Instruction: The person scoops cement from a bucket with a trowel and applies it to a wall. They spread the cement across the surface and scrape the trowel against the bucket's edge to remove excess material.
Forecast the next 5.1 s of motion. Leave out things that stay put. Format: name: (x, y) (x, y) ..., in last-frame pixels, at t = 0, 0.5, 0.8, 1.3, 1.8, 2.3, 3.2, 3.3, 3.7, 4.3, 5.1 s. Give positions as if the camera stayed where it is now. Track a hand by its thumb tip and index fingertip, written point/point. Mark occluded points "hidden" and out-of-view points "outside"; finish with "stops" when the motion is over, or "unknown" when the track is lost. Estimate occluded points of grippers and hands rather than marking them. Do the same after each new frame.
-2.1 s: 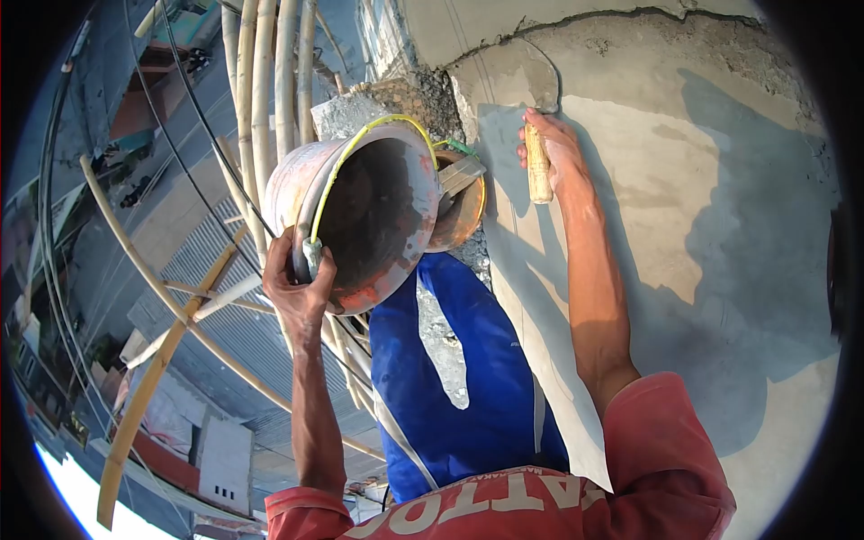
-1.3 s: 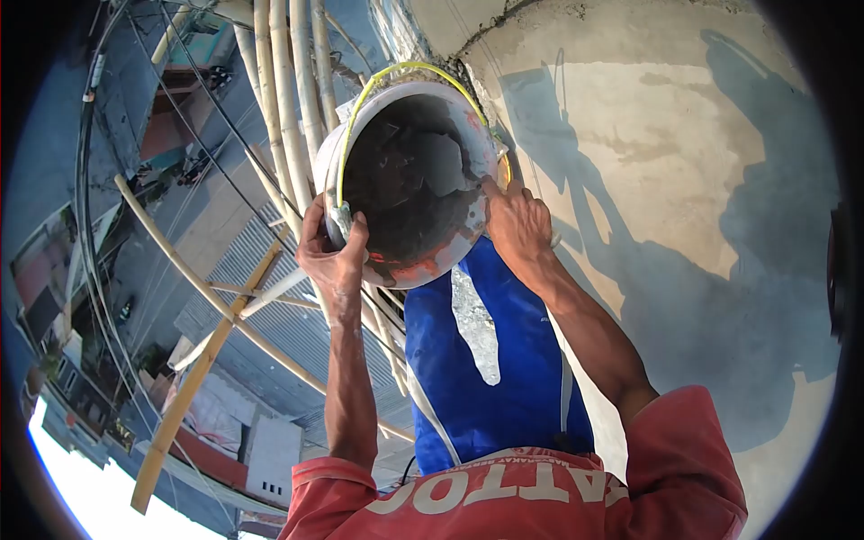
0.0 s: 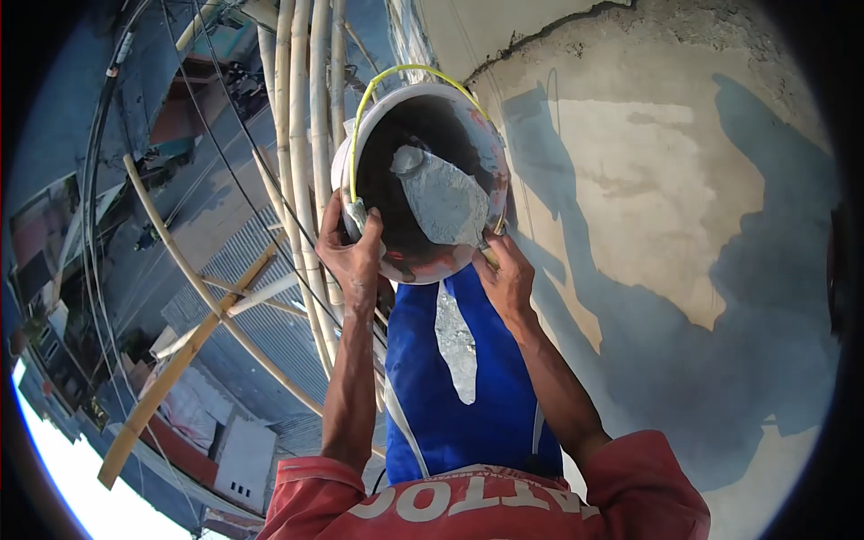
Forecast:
white bucket with yellow handle: (421, 182) (401, 203) (405, 222) (397, 226) (389, 232) (391, 230) (410, 217) (418, 215) (430, 215) (443, 204) (420, 197)
trowel with wooden handle: (462, 223) (543, 130) (550, 119) (548, 129) (603, 149) (533, 108) (484, 258) (452, 248) (474, 217) (429, 216) (555, 160)
left hand: (372, 213)/(350, 189) (360, 236)/(336, 215) (369, 252)/(347, 230) (372, 255)/(353, 232) (365, 260)/(348, 238) (369, 260)/(351, 237) (357, 244)/(336, 212) (363, 242)/(340, 210) (395, 250)/(372, 215) (398, 243)/(373, 204) (372, 231)/(348, 202)
right hand: (476, 252)/(483, 232) (518, 145)/(519, 146) (535, 124)/(535, 131) (534, 136)/(531, 143) (587, 157)/(581, 170) (514, 111)/(522, 121) (519, 287)/(523, 267) (494, 265)/(488, 241) (487, 235)/(484, 211) (438, 257)/(431, 223) (532, 182)/(540, 175)

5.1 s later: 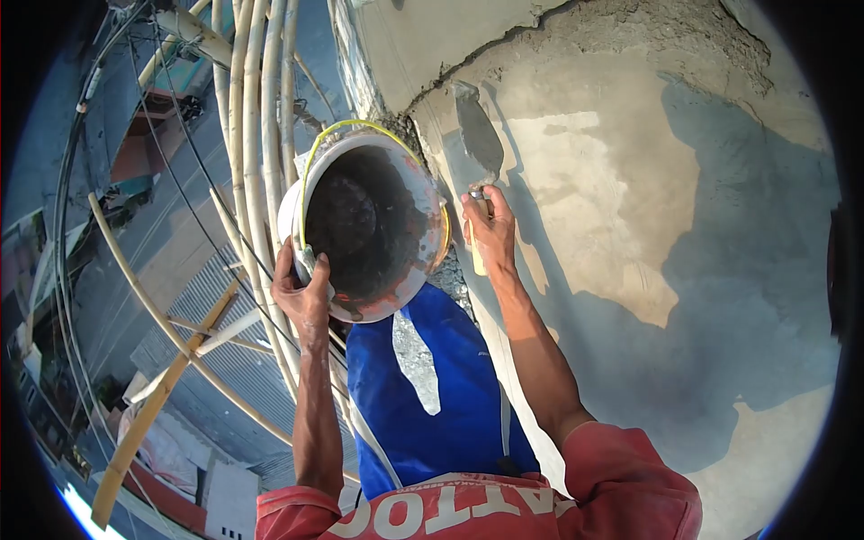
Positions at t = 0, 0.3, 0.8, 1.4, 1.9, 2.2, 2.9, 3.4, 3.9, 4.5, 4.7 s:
white bucket with yellow handle: (362, 224) (355, 242) (346, 254) (344, 257) (347, 260) (344, 256) (347, 256) (351, 252) (353, 252) (359, 250) (362, 253)
trowel with wooden handle: (483, 178) (488, 148) (512, 170) (546, 192) (499, 147) (497, 166) (482, 152) (489, 142) (497, 145) (491, 108) (502, 110)
left hand: (322, 257)/(300, 234) (317, 275)/(296, 254) (320, 286)/(302, 261) (318, 286)/(298, 262) (320, 287)/(302, 266) (317, 285)/(300, 263) (319, 284)/(302, 262) (322, 281)/(305, 259) (319, 284)/(300, 262) (322, 282)/(303, 259) (326, 282)/(309, 259)
right hand: (463, 200)/(471, 193) (473, 158)/(477, 164) (497, 178)/(496, 185) (525, 202)/(518, 218) (485, 151)/(479, 174) (480, 174)/(478, 198) (458, 165)/(468, 178) (470, 152)/(478, 167) (469, 159)/(468, 175) (469, 112)/(456, 127) (480, 112)/(464, 128)

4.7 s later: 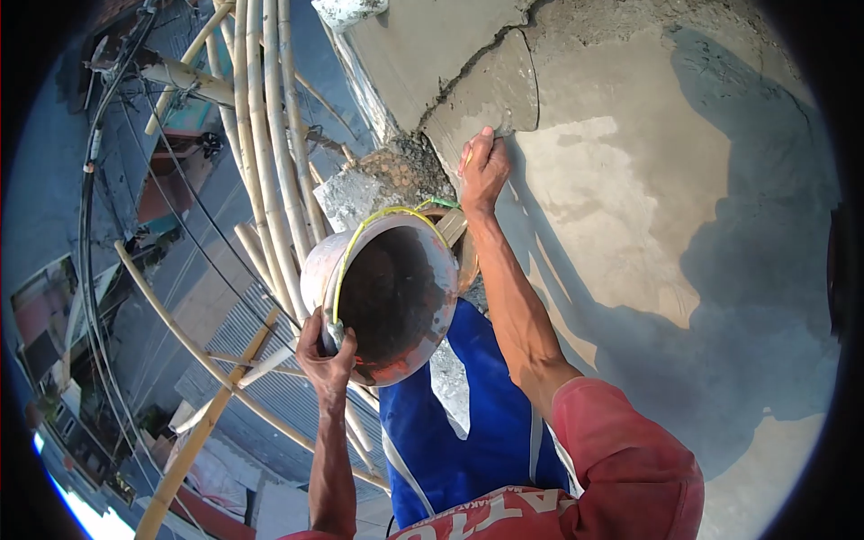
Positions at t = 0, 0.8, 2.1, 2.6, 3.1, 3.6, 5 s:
white bucket with yellow handle: (381, 297) (377, 297) (368, 301) (367, 300) (368, 306) (381, 336) (527, 478)
trowel with wooden handle: (509, 123) (496, 158) (513, 155) (526, 183) (499, 180) (596, 280) (493, 415)
left hand: (347, 331)/(328, 308) (346, 332)/(329, 310) (340, 334)/(323, 313) (337, 337)/(318, 314) (339, 342)/(319, 319) (331, 376)/(304, 348) outside/(362, 530)
right hand: (485, 129)/(471, 149) (476, 175)/(475, 193) (490, 176)/(504, 184) (501, 210)/(506, 226) (479, 204)/(493, 209) (562, 313)/(573, 302) (521, 428)/(514, 409)

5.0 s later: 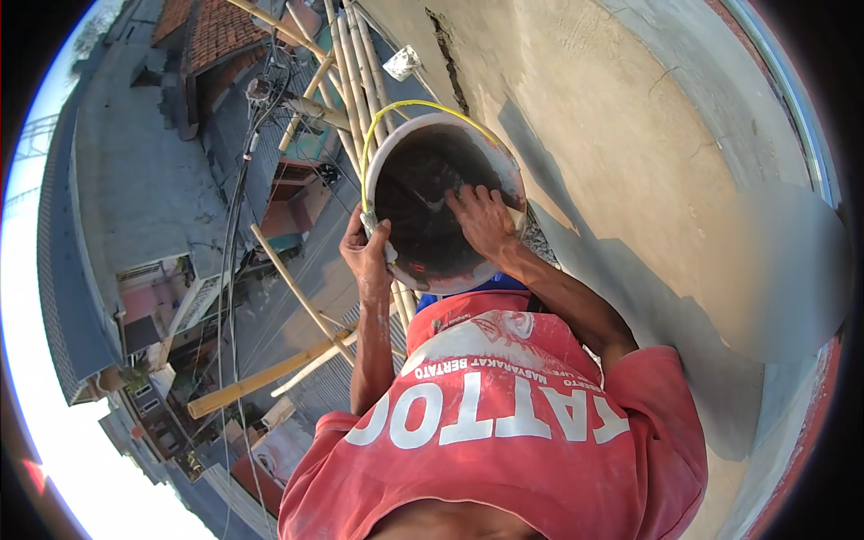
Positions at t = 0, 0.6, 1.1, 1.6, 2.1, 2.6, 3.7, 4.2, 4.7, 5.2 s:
white bucket with yellow handle: (443, 202) (412, 198) (380, 228) (358, 249) (352, 221) (350, 220) (357, 204) (357, 200) (362, 191) (374, 174)
trowel with wooden handle: (440, 192) (430, 207) (474, 133) (483, 112) (475, 99) (480, 105) (495, 123) (491, 112) (487, 117) (398, 171)
left hand: (387, 221)/(369, 198) (361, 221)/(344, 208) (343, 264)/(327, 255) (327, 282)/(314, 276) (320, 253)/(307, 248) (321, 250)/(308, 246) (324, 233)/(313, 223) (321, 227)/(309, 217) (326, 214)/(314, 202) (331, 193)/(317, 178)
right hand: (463, 212)/(453, 195) (458, 231)/(455, 212) (472, 158)/(484, 151) (467, 127)/(477, 130) (464, 108)/(476, 116) (468, 119)/(480, 131) (480, 137)/(495, 144) (472, 128)/(489, 133) (476, 156)/(490, 149) (427, 190)/(419, 171)

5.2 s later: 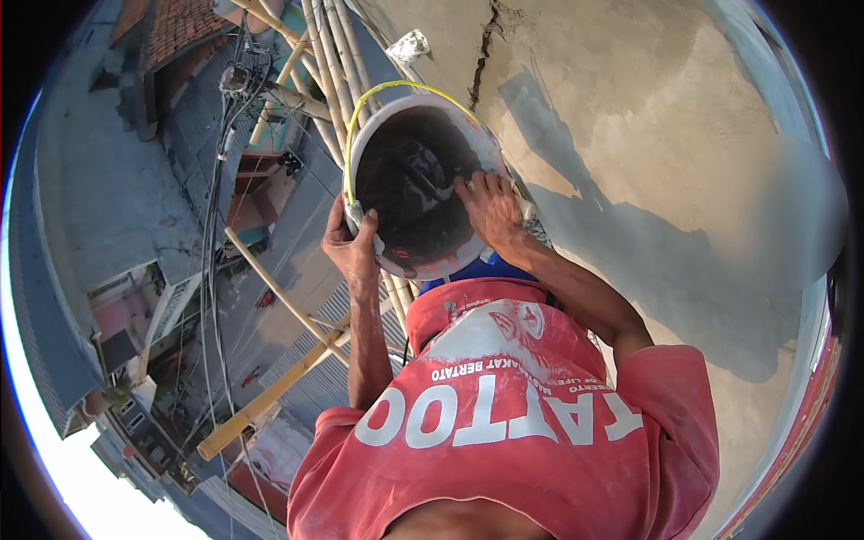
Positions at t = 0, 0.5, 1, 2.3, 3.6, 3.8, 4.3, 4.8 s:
white bucket with yellow handle: (424, 186) (435, 190) (429, 185) (421, 166) (387, 189) (394, 183) (415, 168) (414, 173)
trowel with wooden handle: (437, 178) (438, 206) (477, 192) (525, 131) (554, 123) (561, 142) (462, 175) (459, 181)
left hand: (373, 211)/(349, 190) (392, 207)/(371, 178) (389, 204)/(366, 179) (381, 185)/(354, 167) (358, 213)/(337, 201) (364, 205)/(343, 190) (385, 187)/(358, 167) (405, 197)/(386, 173)
right hand: (472, 200)/(462, 179) (468, 219)/(454, 206) (512, 205)/(506, 187) (511, 157)/(520, 165) (545, 136)/(541, 153) (550, 173)/(553, 181) (488, 190)/(483, 169) (468, 214)/(464, 194)

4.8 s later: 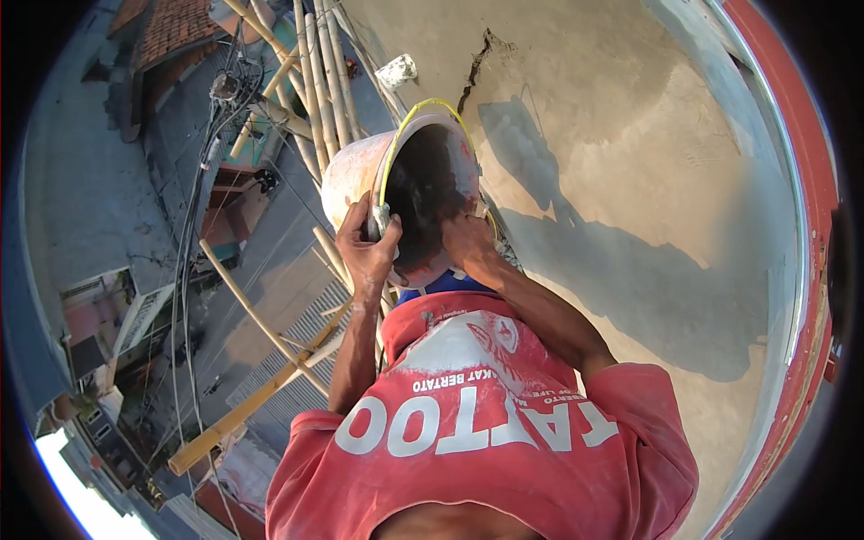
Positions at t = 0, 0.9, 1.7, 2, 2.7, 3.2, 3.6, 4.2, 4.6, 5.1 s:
white bucket with yellow handle: (402, 196) (414, 188) (382, 212) (384, 211) (384, 209) (384, 208) (389, 208) (400, 204) (414, 196) (431, 197)
trowel with wooden handle: (441, 205) (506, 168) (529, 147) (520, 118) (532, 125) (533, 133) (534, 148) (549, 160) (454, 212) (435, 226)
left hand: (393, 218)/(375, 194) (378, 207)/(356, 188) (353, 232)/(331, 218) (353, 231)/(329, 219) unknown
right hand: (449, 237)/(446, 219) (499, 198)/(506, 202) (519, 161)/(522, 172) (508, 125)/(513, 138) (527, 135)/(523, 151) (528, 145)/(524, 162) (525, 158)/(524, 176) (543, 171)/(540, 190) (486, 226)/(488, 213) (449, 236)/(449, 230)

